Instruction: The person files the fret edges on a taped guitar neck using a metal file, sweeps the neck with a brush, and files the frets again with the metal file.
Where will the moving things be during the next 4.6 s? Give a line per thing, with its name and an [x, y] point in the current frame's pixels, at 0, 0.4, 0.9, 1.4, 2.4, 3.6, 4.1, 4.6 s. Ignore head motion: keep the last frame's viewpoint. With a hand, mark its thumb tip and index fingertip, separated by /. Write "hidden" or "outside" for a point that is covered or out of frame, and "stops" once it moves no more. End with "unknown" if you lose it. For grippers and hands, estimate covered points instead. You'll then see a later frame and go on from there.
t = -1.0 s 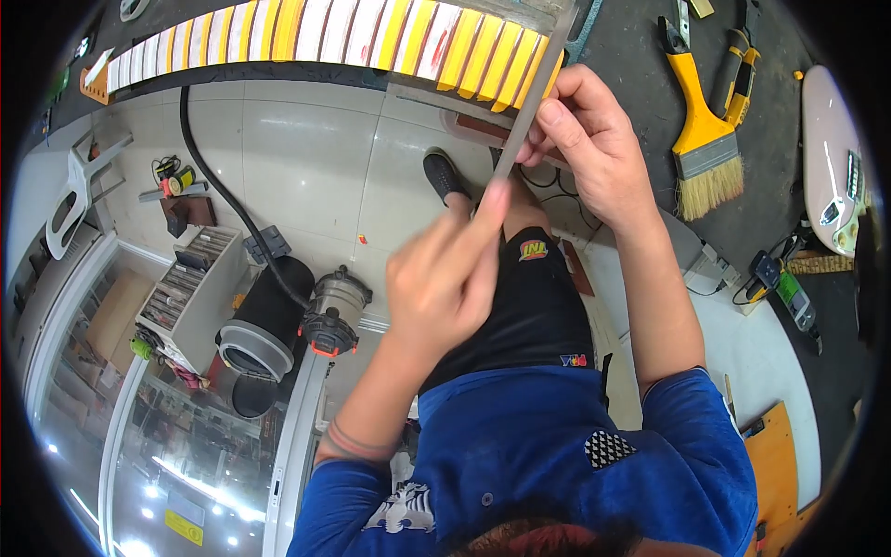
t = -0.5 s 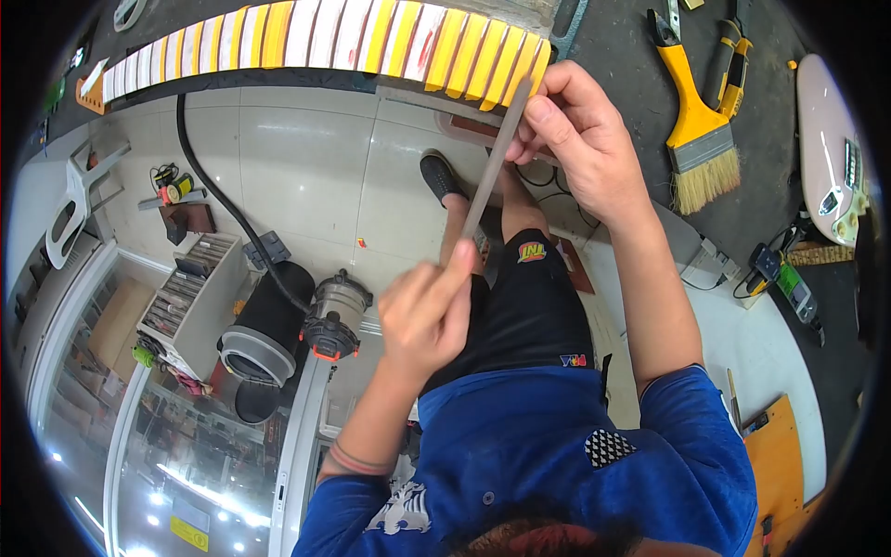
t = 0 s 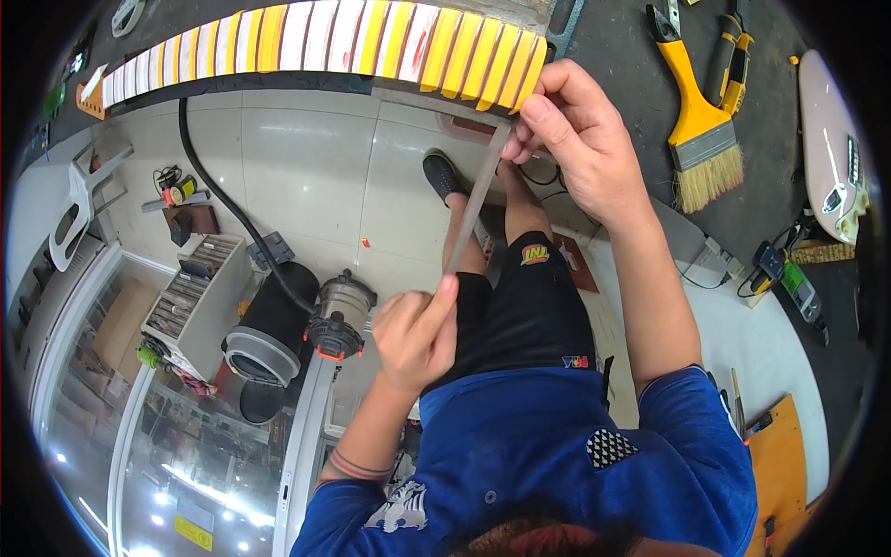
flat metal file: [475, 203] [483, 188] [503, 134] [489, 170] [482, 182] [533, 63] [482, 192] [533, 53]
left hand: [439, 295]/[453, 266] [451, 287]/[459, 258] [465, 251]/[476, 211] [459, 270]/[470, 234] [451, 280]/[458, 251] [491, 175]/[513, 120] [446, 287]/[454, 260] [506, 166]/[523, 107]

